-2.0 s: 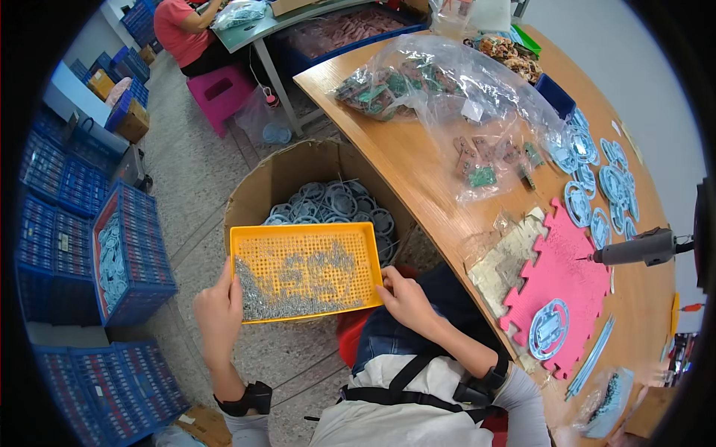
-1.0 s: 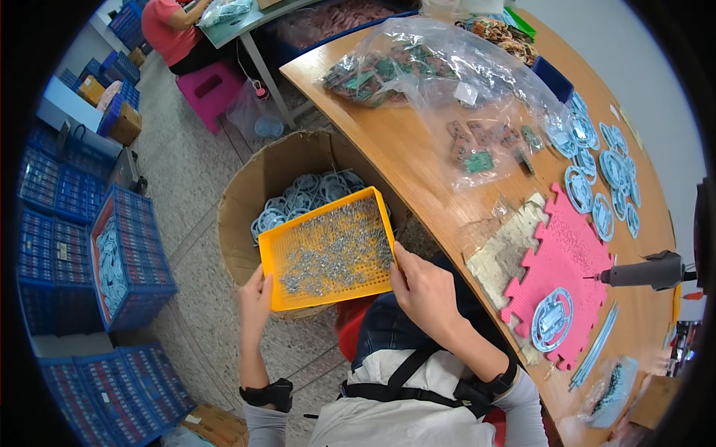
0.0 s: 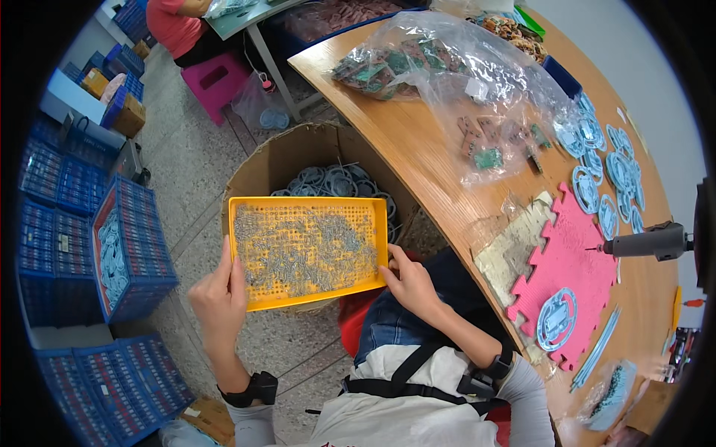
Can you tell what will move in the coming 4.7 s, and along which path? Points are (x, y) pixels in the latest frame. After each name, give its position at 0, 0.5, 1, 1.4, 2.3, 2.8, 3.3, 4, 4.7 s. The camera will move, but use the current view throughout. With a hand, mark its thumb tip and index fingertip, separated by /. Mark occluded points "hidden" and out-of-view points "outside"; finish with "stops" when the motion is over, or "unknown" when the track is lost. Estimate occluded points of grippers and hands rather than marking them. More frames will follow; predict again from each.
yellow perforated screw tray: (309, 250) (314, 256) (342, 256) (336, 244) (319, 258) (319, 249) (317, 253) (317, 259) (329, 251)
left hand: (232, 261)/(227, 234) (234, 258)/(231, 240) (291, 281)/(289, 279) (286, 269)/(281, 264) (247, 263)/(246, 248) (243, 260)/(239, 237) (240, 262)/(235, 243) (252, 278)/(251, 273) (260, 270)/(257, 261)
right hand: (382, 269)/(386, 247) (390, 270)/(388, 256) (395, 269)/(396, 240) (391, 269)/(385, 233) (392, 271)/(392, 245) (394, 262)/(397, 237) (394, 264)/(393, 241) (382, 271)/(380, 244) (403, 260)/(403, 234)

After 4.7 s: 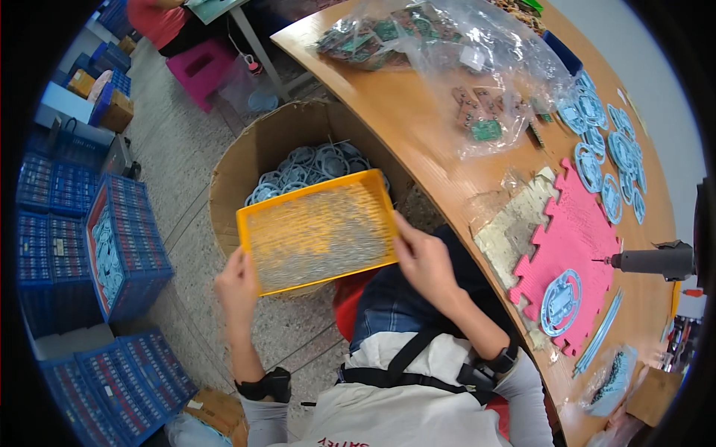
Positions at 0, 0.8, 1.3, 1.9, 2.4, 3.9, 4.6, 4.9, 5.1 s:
yellow perforated screw tray: (319, 232) (322, 232) (308, 247) (303, 247) (302, 238) (308, 228) (294, 230) stops
left hand: (249, 256)/(246, 247) (242, 258)/(239, 247) (232, 264)/(230, 258) (226, 273)/(222, 260) (224, 273)/(216, 258) (230, 268)/(222, 255) (218, 265)/(210, 251) stops
right hand: (397, 240)/(397, 212) (403, 239)/(402, 212) (383, 250)/(377, 228) (387, 248)/(386, 227) (390, 242)/(390, 216) (394, 239)/(395, 213) (384, 242)/(385, 216) (386, 240)/(387, 213) (377, 243)/(379, 213)

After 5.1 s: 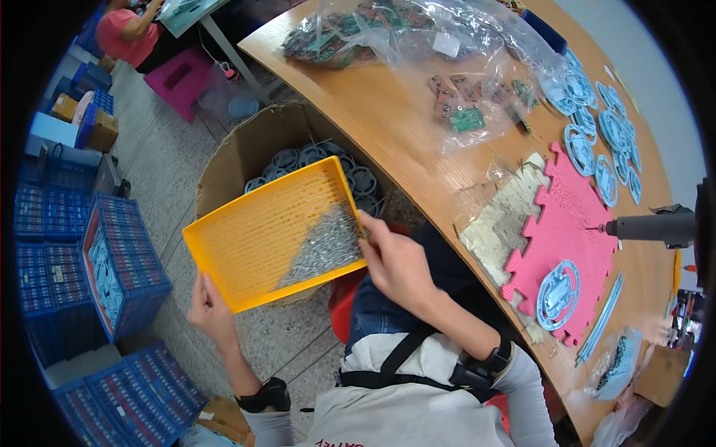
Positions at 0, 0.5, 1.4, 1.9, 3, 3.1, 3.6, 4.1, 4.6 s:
yellow perforated screw tray: (279, 234) (288, 236) (279, 250) (282, 279) (558, 218) (564, 213) (591, 210) (594, 221) (594, 221)
gray electric screwdriver: (652, 228) (652, 228) (652, 228) (652, 228) (644, 208) (642, 203) (676, 276) (669, 285) (674, 298)
left hand: (208, 275)/(199, 262) (208, 278)/(198, 264) (202, 287)/(193, 270) (174, 259)/(167, 267) (496, 198)/(480, 213) (512, 200)/(497, 213) (565, 220)/(556, 230) (569, 251)/(559, 259) (547, 233)/(556, 232)
right hand: (365, 246)/(364, 215) (379, 240)/(381, 214) (371, 248)/(372, 237) (372, 244)/(374, 239) (623, 205)/(647, 188) (621, 205)/(638, 182) (664, 269)/(670, 261) (654, 281)/(663, 268) (658, 288)/(660, 286)

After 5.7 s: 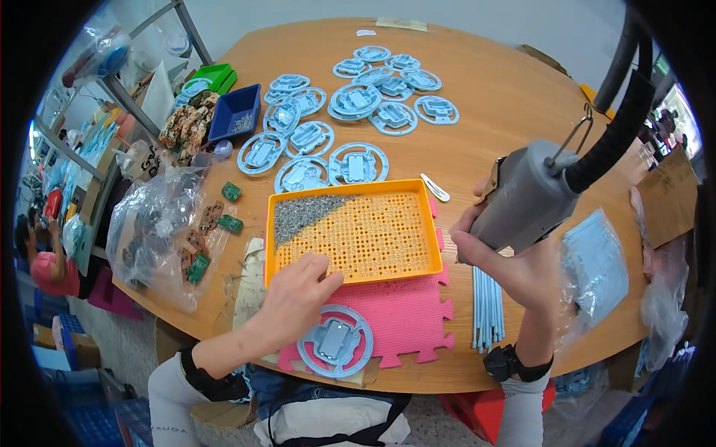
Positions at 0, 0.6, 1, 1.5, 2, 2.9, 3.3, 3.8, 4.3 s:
gray electric screwdriver: (521, 203) (501, 266) (472, 284) (474, 281) (445, 272) (426, 259) stops
brown and green circuit board: (230, 223) (230, 223) (230, 223) (230, 223) (230, 223) (232, 223) (223, 217) (258, 311) (267, 317)
left hand: (320, 299)/(331, 285) (347, 301)/(348, 293) (372, 305)/(369, 296) (372, 311)/(368, 302) (302, 367)/(310, 338) (228, 234)/(231, 225) (227, 228)/(226, 218) (256, 316)/(250, 309) (267, 329)/(269, 319)
right hand: (455, 237)/(468, 218) (439, 291)/(469, 234) (427, 281)/(464, 243) (432, 276)/(468, 241) (385, 286)/(430, 230) (492, 272)/(498, 253) (501, 278)/(509, 263) (508, 271)/(515, 255) (515, 264)/(517, 265)

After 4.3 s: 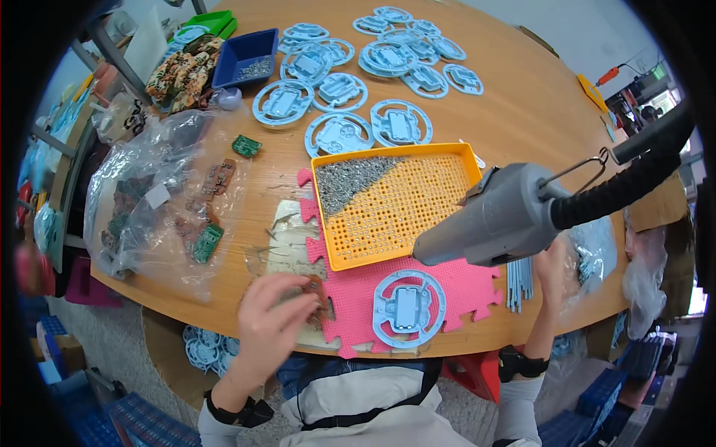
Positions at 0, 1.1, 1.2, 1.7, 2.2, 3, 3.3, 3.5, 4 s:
gray electric screwdriver: (492, 219) (492, 219) (492, 219) (492, 219) (492, 219) (492, 219) (492, 219) (492, 219) (527, 244)
brown and green circuit board: (314, 297) (405, 306) (405, 306) (402, 307) (401, 310) (391, 306) (391, 306) (391, 305) (396, 310)
thin light blue plastic rod: hidden (489, 304) (492, 313) (464, 307) (455, 299) (444, 285) (447, 288) (446, 284) (447, 280)
left hand: (309, 311)/(313, 299) (398, 334)/(405, 308) (399, 334)/(405, 308) (400, 331)/(402, 306) (403, 335)/(401, 311) (397, 332)/(388, 306) (398, 332)/(390, 306) (399, 334)/(392, 305) (400, 337)/(395, 309)
right hand: (532, 232)/(532, 233) (497, 310)/(496, 300) (493, 319)/(492, 309) (468, 311)/(467, 302) (461, 304)/(455, 294) (453, 290)/(445, 279) (455, 295)/(448, 282) (459, 299)/(461, 273) (509, 248)/(500, 202)

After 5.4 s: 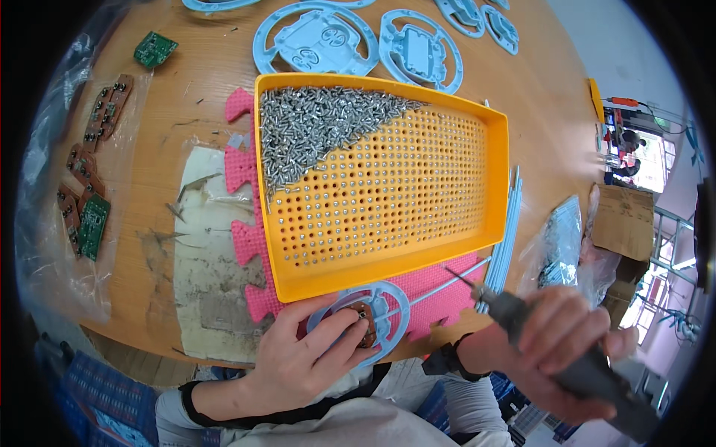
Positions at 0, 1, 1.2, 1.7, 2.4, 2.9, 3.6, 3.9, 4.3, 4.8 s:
gray electric screwdriver: (565, 358) (452, 404) (454, 401) (556, 341) (536, 349) (450, 433) (419, 428) (417, 430) (529, 414) (560, 321)
right hand: (589, 435)/(604, 348) outside/(461, 427) outside/(460, 444) (558, 412)/(572, 307) (529, 415)/(543, 309) outside outside outside outside/(547, 436) (565, 393)/(580, 277)

